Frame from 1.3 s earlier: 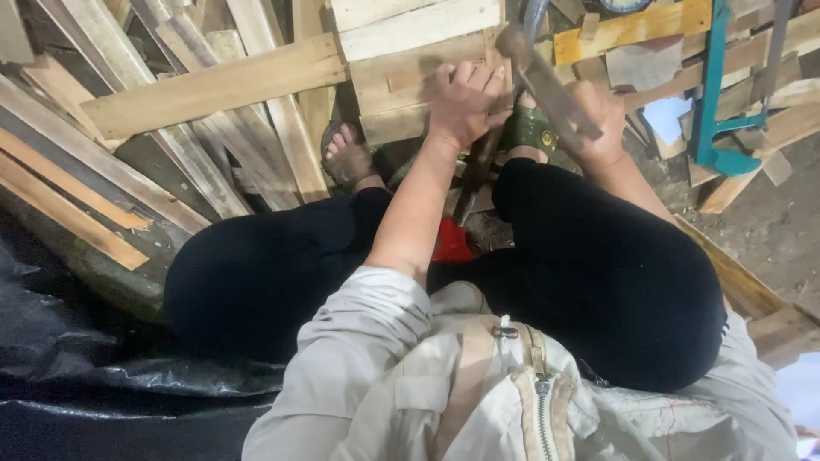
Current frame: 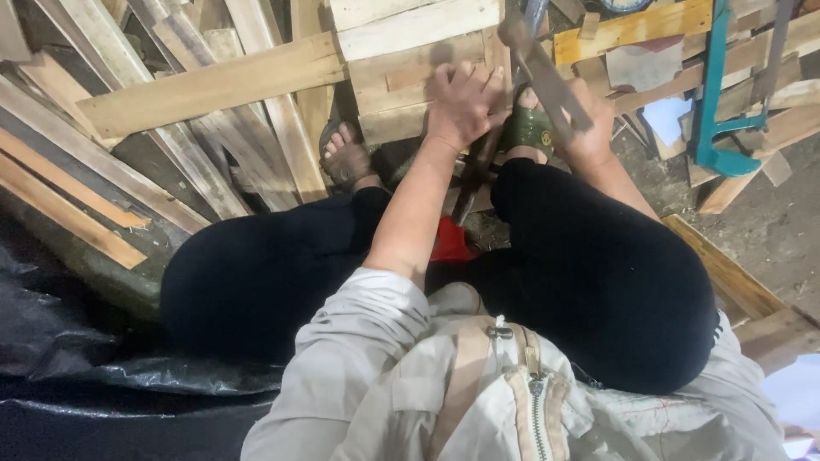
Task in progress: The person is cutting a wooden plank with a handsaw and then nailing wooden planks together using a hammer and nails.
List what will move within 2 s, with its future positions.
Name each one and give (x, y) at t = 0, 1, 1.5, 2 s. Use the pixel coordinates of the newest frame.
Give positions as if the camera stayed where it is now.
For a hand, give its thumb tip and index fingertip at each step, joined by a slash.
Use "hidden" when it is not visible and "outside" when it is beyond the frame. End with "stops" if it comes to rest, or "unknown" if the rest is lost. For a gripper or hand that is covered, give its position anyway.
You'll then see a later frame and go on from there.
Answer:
hammer with wooden handle: (542, 76) (519, 76) (521, 63) (519, 63)
right hand: (560, 93)/(557, 110) (542, 100)/(551, 100) (541, 88)/(548, 89) (538, 93)/(546, 83)

